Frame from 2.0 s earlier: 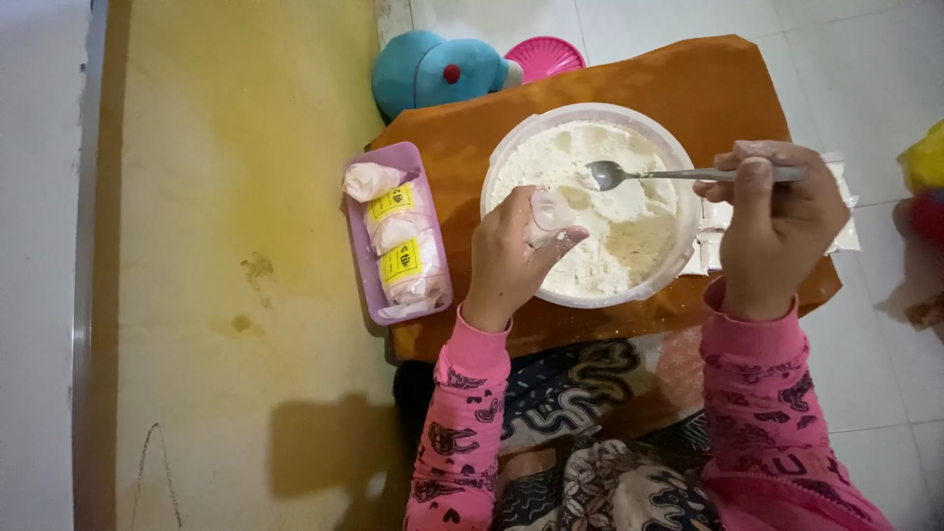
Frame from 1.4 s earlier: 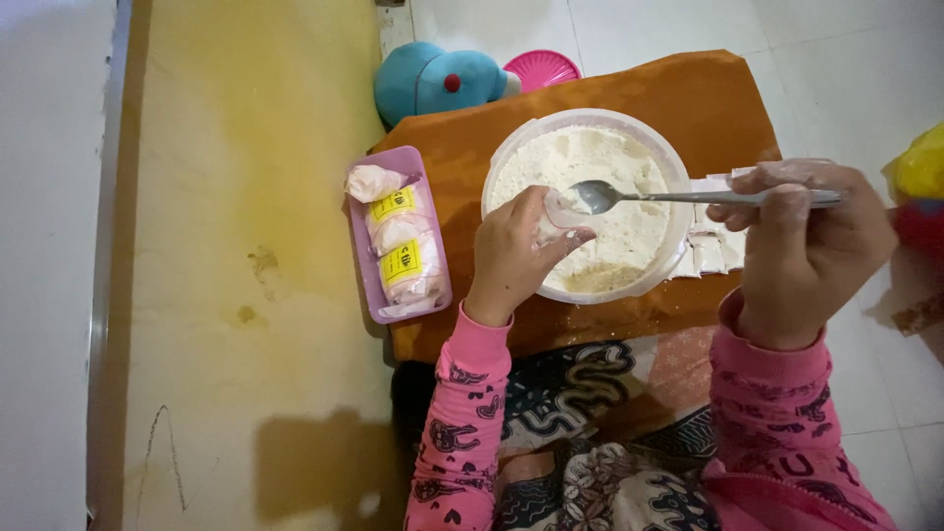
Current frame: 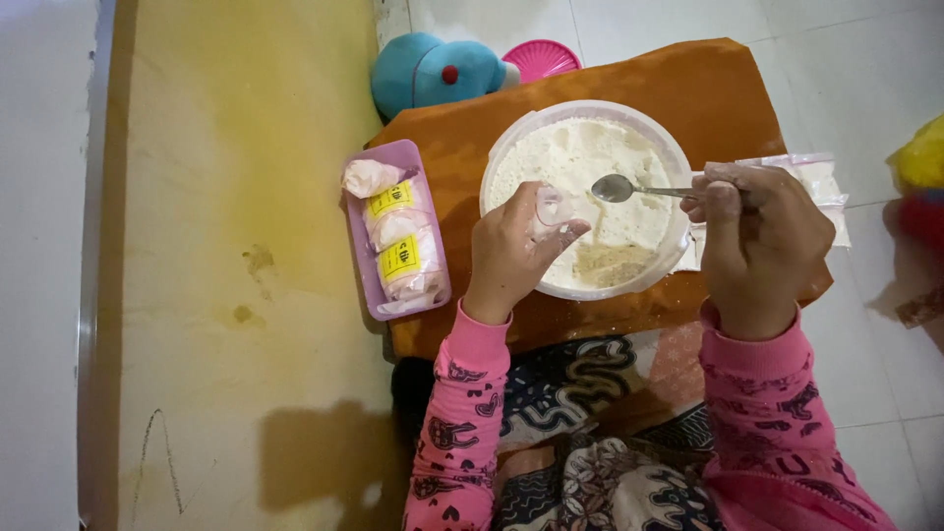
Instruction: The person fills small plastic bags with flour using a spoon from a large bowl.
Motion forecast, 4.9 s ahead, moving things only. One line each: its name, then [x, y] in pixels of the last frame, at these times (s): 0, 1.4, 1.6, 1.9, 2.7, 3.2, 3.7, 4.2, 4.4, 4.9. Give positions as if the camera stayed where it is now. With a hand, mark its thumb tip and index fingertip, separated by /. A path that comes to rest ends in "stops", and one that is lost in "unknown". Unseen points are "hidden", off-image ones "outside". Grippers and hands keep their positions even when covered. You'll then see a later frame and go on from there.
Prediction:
metal spoon: [679, 192] [710, 188] [680, 199] [608, 236] [696, 212] [703, 206] stops
left hand: [587, 226]/[552, 199] [592, 233]/[547, 217] [593, 235]/[547, 202] [590, 236]/[548, 207] [557, 211]/[548, 197] [580, 230]/[546, 203] [554, 222]/[543, 193] [567, 221]/[547, 199] [577, 225]/[543, 197] [582, 229]/[545, 200]
right hand: [722, 180]/[714, 175] [807, 162]/[802, 169] [757, 169]/[743, 171] [638, 230]/[642, 234] [789, 229]/[784, 230] [790, 215]/[786, 218] [792, 215]/[786, 219] [792, 215]/[789, 221] [788, 218]/[783, 218] [787, 221]/[781, 217]

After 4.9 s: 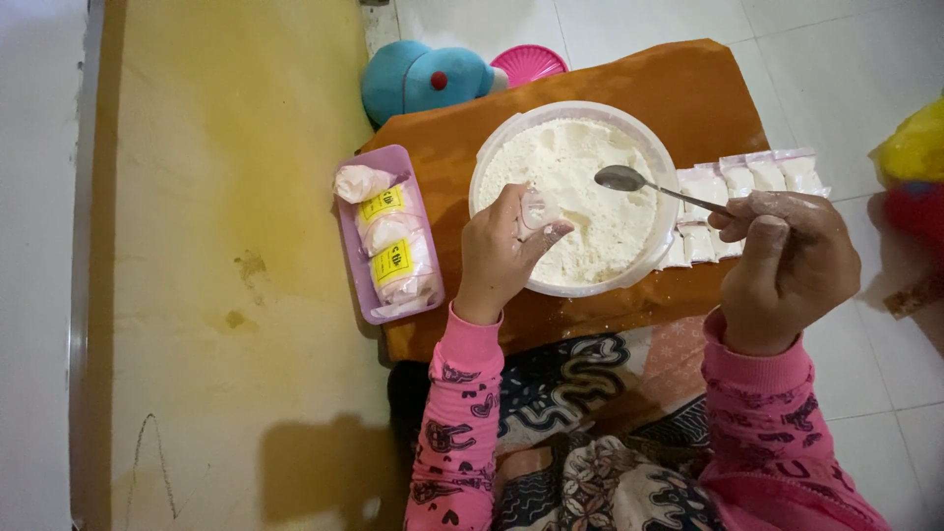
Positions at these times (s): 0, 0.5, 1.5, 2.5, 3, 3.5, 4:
metal spoon: [690, 199] [673, 204] [643, 186] [607, 229] [619, 240] [691, 206] [697, 207]
left hand: [571, 224]/[535, 197] [560, 216]/[534, 191] [571, 225]/[537, 207] [579, 234]/[534, 207] [563, 220]/[536, 199] [551, 224]/[542, 203] [575, 231]/[540, 205]
right hand: [771, 211]/[764, 207] [728, 201]/[722, 195] [681, 171]/[678, 173] [637, 219]/[634, 228] [651, 259]/[655, 261] [761, 222]/[764, 221] [767, 212]/[763, 212]

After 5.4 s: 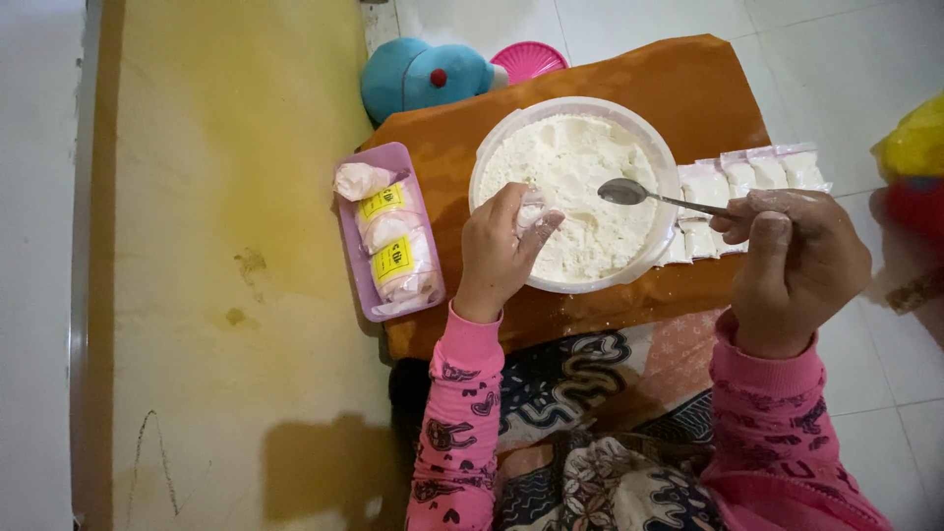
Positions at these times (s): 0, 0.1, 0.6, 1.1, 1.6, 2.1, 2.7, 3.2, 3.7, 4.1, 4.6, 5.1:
metal spoon: [695, 207] [694, 207] [692, 208] [669, 215] [674, 210] [701, 199] [600, 241] [686, 212] [678, 207] [666, 210] [694, 202] [692, 194]
left hand: [560, 216]/[535, 194] [565, 215]/[535, 200] [567, 217]/[535, 203] [569, 219]/[536, 205] [573, 222]/[537, 206] [581, 231]/[537, 203] [575, 227]/[536, 201] [558, 214]/[535, 191] [581, 230]/[538, 202] [581, 229]/[537, 207] [582, 231]/[540, 207] [584, 236]/[539, 203]
right hand: [769, 206]/[762, 205] [770, 206]/[763, 204] [763, 209]/[759, 205] [702, 210]/[699, 209] [732, 194]/[719, 193] [805, 180]/[787, 180] [630, 254]/[632, 256] [761, 206]/[749, 207] [715, 197]/[714, 198] [711, 195]/[706, 199] [761, 179]/[747, 184] [782, 171]/[766, 174]

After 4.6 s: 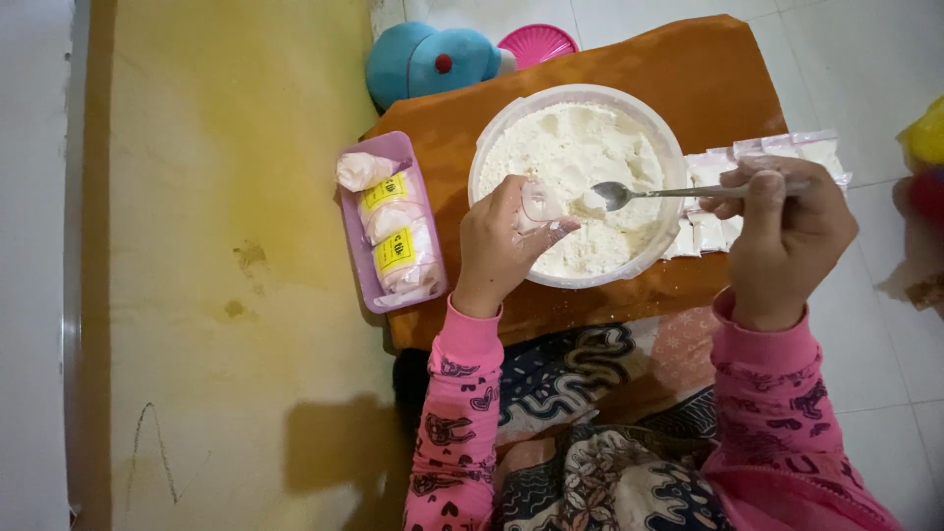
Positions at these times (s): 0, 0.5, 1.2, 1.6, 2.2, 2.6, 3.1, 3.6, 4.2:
metal spoon: [696, 192] [693, 184] [614, 236] [630, 166] [633, 170] [666, 162] stops
small clear zip bag: [540, 207] [543, 205] [539, 211] [533, 198] [549, 179] [521, 176] [527, 168] [532, 175] [525, 171]
left hand: [581, 222]/[538, 198] [582, 228]/[538, 194] [580, 225]/[535, 190] [562, 198]/[537, 186] [590, 191]/[541, 176] [555, 174]/[522, 161] [537, 177]/[525, 153] [508, 165]/[522, 175] [505, 169]/[520, 169]
right hand: [765, 168]/[752, 174] [786, 160]/[770, 163] [678, 274]/[669, 263] [660, 165]/[652, 174] [666, 155]/[724, 96] [540, 172]/[551, 176] [556, 142]/[565, 149] [555, 149]/[559, 158] [547, 163]/[552, 166]

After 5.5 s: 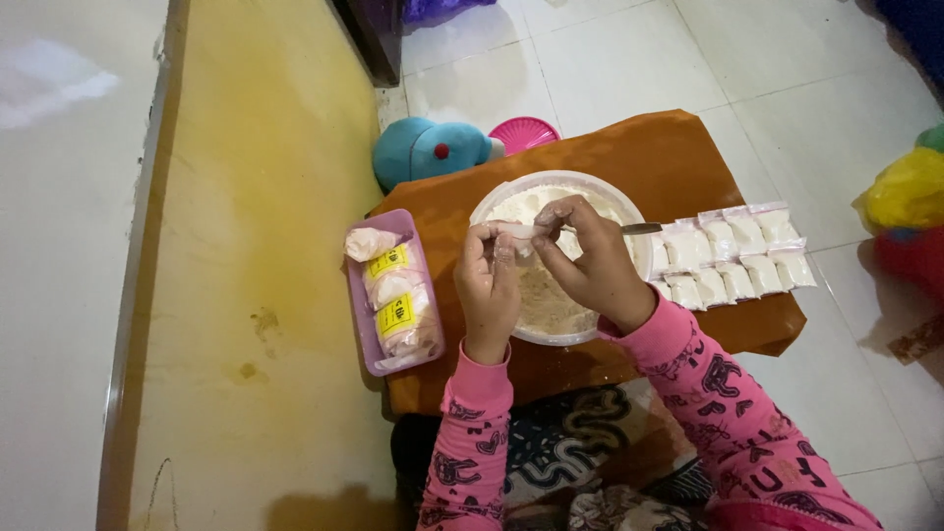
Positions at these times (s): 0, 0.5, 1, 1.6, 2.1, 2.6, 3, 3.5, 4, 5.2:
left hand: [508, 234]/[517, 240] [503, 237]/[515, 241] [510, 241]/[508, 240] [519, 240]/[504, 220] [525, 244]/[510, 231] [520, 242]/[503, 233] [518, 247]/[497, 263] [503, 247]/[480, 269] [497, 249]/[459, 275] [504, 251]/[473, 271]

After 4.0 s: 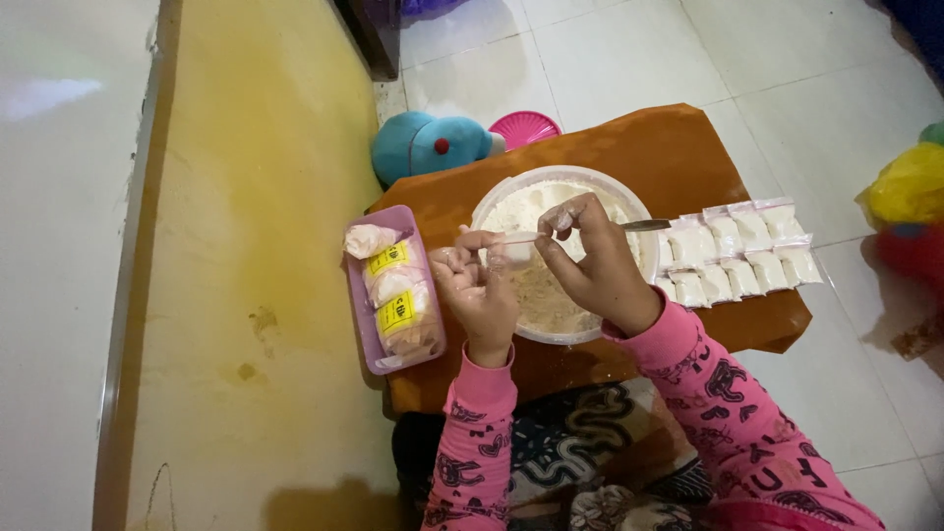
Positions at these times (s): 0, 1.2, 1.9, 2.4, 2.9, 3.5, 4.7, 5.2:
left hand: [499, 246]/[460, 273] [506, 248]/[474, 269] [512, 243]/[476, 268] [505, 242]/[473, 258] [494, 248]/[456, 273] [501, 246]/[468, 270] [503, 244]/[472, 264] [491, 239]/[460, 263]
right hand: [543, 237]/[561, 232] [533, 248]/[547, 236] [543, 234]/[563, 229] [542, 237]/[560, 235] [545, 236]/[569, 236] [533, 243]/[543, 223] [530, 238]/[545, 228] [512, 262]/[534, 226]

